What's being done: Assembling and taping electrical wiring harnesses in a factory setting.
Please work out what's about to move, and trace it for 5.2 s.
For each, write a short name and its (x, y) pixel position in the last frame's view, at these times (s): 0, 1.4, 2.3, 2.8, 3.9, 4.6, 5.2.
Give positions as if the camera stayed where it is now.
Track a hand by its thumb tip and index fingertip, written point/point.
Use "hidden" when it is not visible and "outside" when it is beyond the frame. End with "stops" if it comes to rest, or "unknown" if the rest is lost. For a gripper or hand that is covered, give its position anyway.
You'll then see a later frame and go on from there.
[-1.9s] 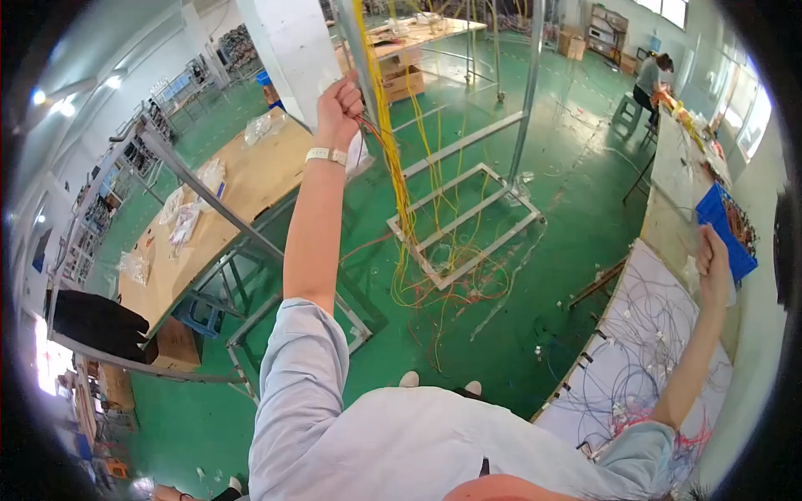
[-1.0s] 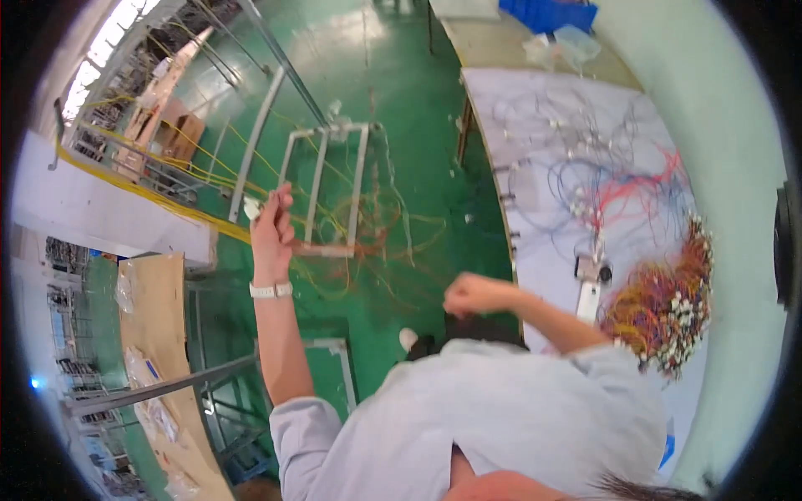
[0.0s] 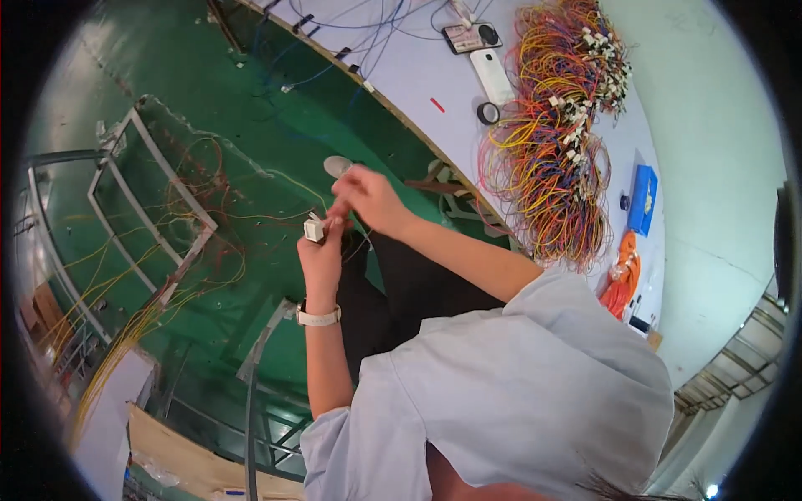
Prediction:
yellow, red and black wire harness with white connectors: (315, 229) outside hidden (78, 400) hidden hidden hidden
red and blue wire harness with white connector: hidden outside (200, 142) (69, 311) hidden hidden hidden
left hand: (336, 219)/(344, 220) outside unknown
right hand: (338, 186)/(339, 195) outside outside (96, 72)/(106, 102) unknown

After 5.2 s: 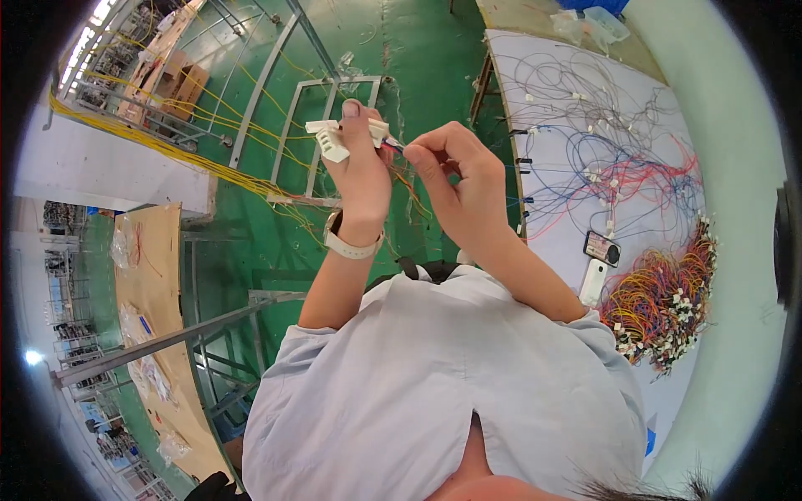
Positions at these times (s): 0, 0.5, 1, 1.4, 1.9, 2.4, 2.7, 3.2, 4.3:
yellow, red and black wire harness with white connectors: (331, 142) (335, 147) (342, 146) (358, 142) (374, 116) (392, 135) (393, 135) (397, 130) (415, 125)
red and blue wire harness with white connector: (391, 143) (399, 155) (399, 147) (406, 145) (399, 188) (405, 198) (400, 197) (403, 188) (412, 180)
left hand: (340, 103)/(374, 125) (340, 107)/(381, 128) (359, 103)/(388, 126) (379, 109)/(397, 126) (357, 119)/(410, 115) (375, 133)/(425, 124) (373, 131)/(425, 120) (387, 123)/(423, 119) (395, 114)/(427, 123)
right hand: (415, 151)/(423, 152) (418, 153)/(421, 152) (419, 144)/(421, 144) (418, 148)/(422, 153) (400, 172)/(403, 169) (415, 162)/(423, 153) (422, 158)/(430, 154) (419, 163)/(427, 163) (635, 225)/(631, 238)

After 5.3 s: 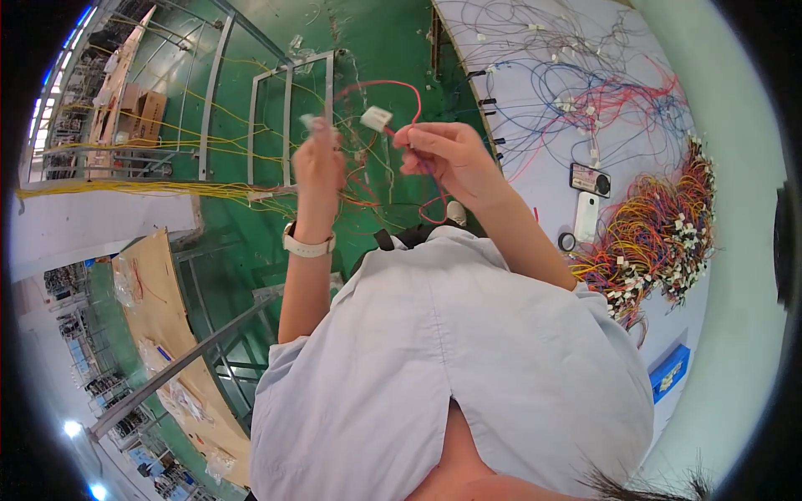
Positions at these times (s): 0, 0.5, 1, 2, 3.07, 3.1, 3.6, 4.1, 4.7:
yellow, red and black wire harness with white connectors: (312, 124) (326, 132) (347, 140) (348, 159) (328, 172) (321, 169) (327, 156) (365, 168) (403, 159)
red and blue wire harness with white connector: (386, 128) (395, 142) (401, 162) (411, 177) (388, 189) (384, 184) (386, 177) (420, 181) (448, 167)
left hand: (316, 120)/(339, 146) (351, 128)/(369, 140) (371, 133)/(385, 153) (385, 155)/(405, 161) (367, 150)/(384, 169) (358, 144)/(376, 165) (357, 140)/(379, 161) (405, 149)/(411, 165) (439, 148)/(437, 162)
right hand: (416, 133)/(398, 139) (416, 150)/(407, 152) (406, 155)/(407, 140) (413, 158)/(402, 139) (419, 154)/(419, 150) (419, 154)/(420, 153) (404, 170)/(405, 162) (432, 168)/(432, 171) (466, 179)/(466, 181)

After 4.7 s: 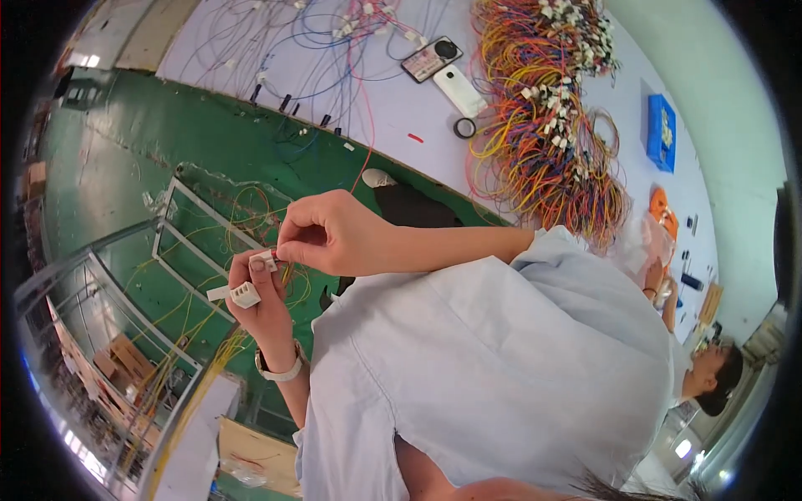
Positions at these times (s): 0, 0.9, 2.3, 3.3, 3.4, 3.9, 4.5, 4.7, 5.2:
yellow, red and black wire harness with white connectors: (243, 296) (254, 233) (231, 329) (237, 279) (242, 274) (246, 278) (249, 282) stops
red and blue wire harness with white connector: (272, 259) (288, 202) (213, 284) (248, 241) (249, 242) (252, 244) (263, 246) stops
black tape roll: (465, 128) (403, 131) (241, 304) (265, 268) (265, 270) (276, 278) (287, 278) (290, 283) (287, 285)
left hand: (252, 254)/(266, 256) (269, 211)/(283, 209) (201, 302)/(208, 288) (233, 249)/(251, 247) (238, 248)/(254, 254) (235, 253)/(253, 258) (244, 254)/(261, 261) (242, 257)/(261, 262) (246, 255)/(254, 262)
right hand: (289, 256)/(295, 253) (411, 151)/(412, 138) (244, 269)/(241, 266) (238, 217)/(242, 215) (236, 222)/(241, 217) (242, 225)/(246, 221) (246, 222)/(252, 219) (247, 227)/(252, 224) (246, 227)/(251, 226)

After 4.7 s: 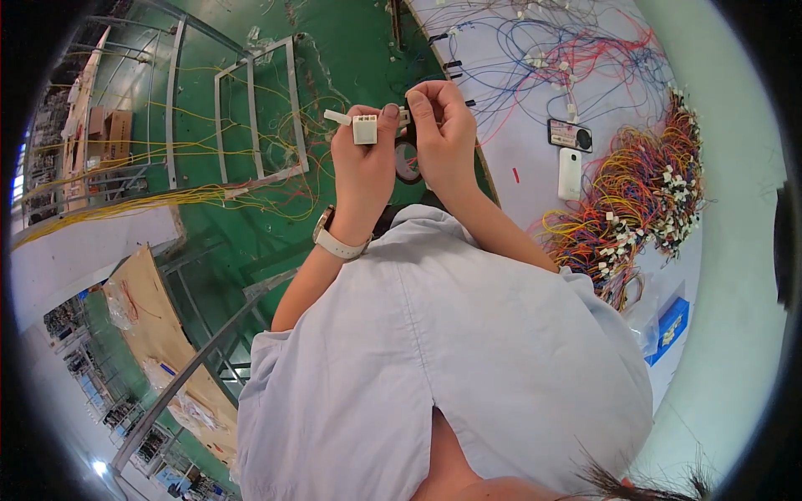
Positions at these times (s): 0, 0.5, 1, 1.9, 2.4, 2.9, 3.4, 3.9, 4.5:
yellow, red and black wire harness with white connectors: (363, 129) (372, 133) (386, 157) (334, 145) (340, 171) (357, 209) (333, 210) (333, 202) (315, 205)
red and blue wire harness with white connector: (405, 118) (411, 114) (419, 123) (398, 123) (395, 149) (379, 173) (353, 168) (350, 162) (352, 161)
black tape roll: (407, 162) (409, 159) (417, 170) (399, 143) (383, 123) (371, 132) (366, 174) (379, 183) (385, 182)
left hand: (393, 106)/(392, 128) (402, 108)/(392, 121) (409, 143)/(402, 128) (364, 124)/(372, 132) (374, 150)/(373, 159) (366, 193)/(362, 180) (338, 185)/(337, 157) (339, 181)/(340, 160) (344, 170)/(335, 162)
right hand: (412, 95)/(412, 99) (417, 93)/(415, 98) (434, 107)/(432, 108) (392, 159)/(401, 101) (400, 155)/(393, 129) (385, 141)/(368, 129) (371, 178)/(356, 154) (380, 177)/(375, 159) (365, 170)/(372, 174)

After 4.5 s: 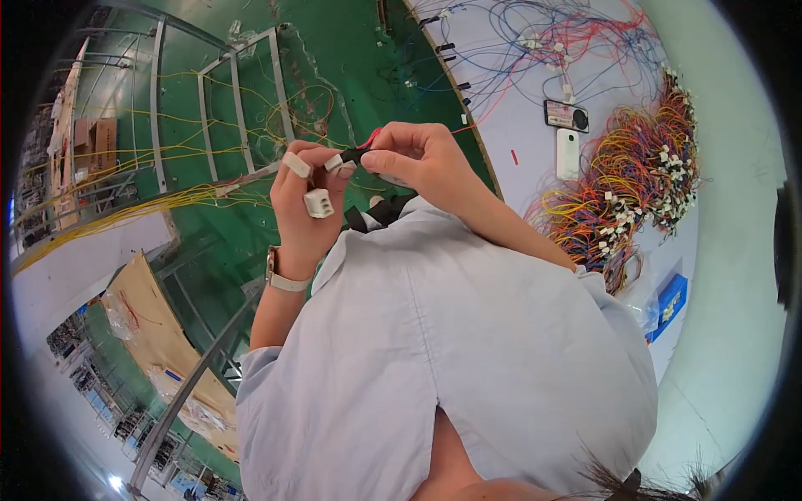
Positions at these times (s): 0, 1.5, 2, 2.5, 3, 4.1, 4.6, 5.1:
yellow, red and black wire harness with white connectors: (318, 203) (325, 182) (334, 201) (357, 193) (324, 199) (334, 185) (306, 201) (336, 256)
red and blue wire harness with white connector: (355, 154) (386, 161) (403, 112) (383, 136) (374, 132) (375, 157) (384, 161) (392, 174)
black tape roll: (391, 174) (366, 136) (372, 147) (409, 160) (397, 147) (393, 113) (377, 121) (404, 193)
left hand: (347, 164)/(336, 157) (359, 162)/(361, 177) (365, 180)/(359, 169) (364, 159)/(349, 150) (363, 152)/(353, 152) (370, 166)/(362, 166) (352, 168)/(360, 182) (363, 211)/(353, 190)
right hand: (369, 163)/(376, 166) (386, 166)/(366, 132) (383, 137)/(363, 125) (402, 155)/(374, 129) (389, 153)/(389, 144) (393, 138)/(374, 127) (392, 152)/(386, 98) (411, 217)/(377, 148)

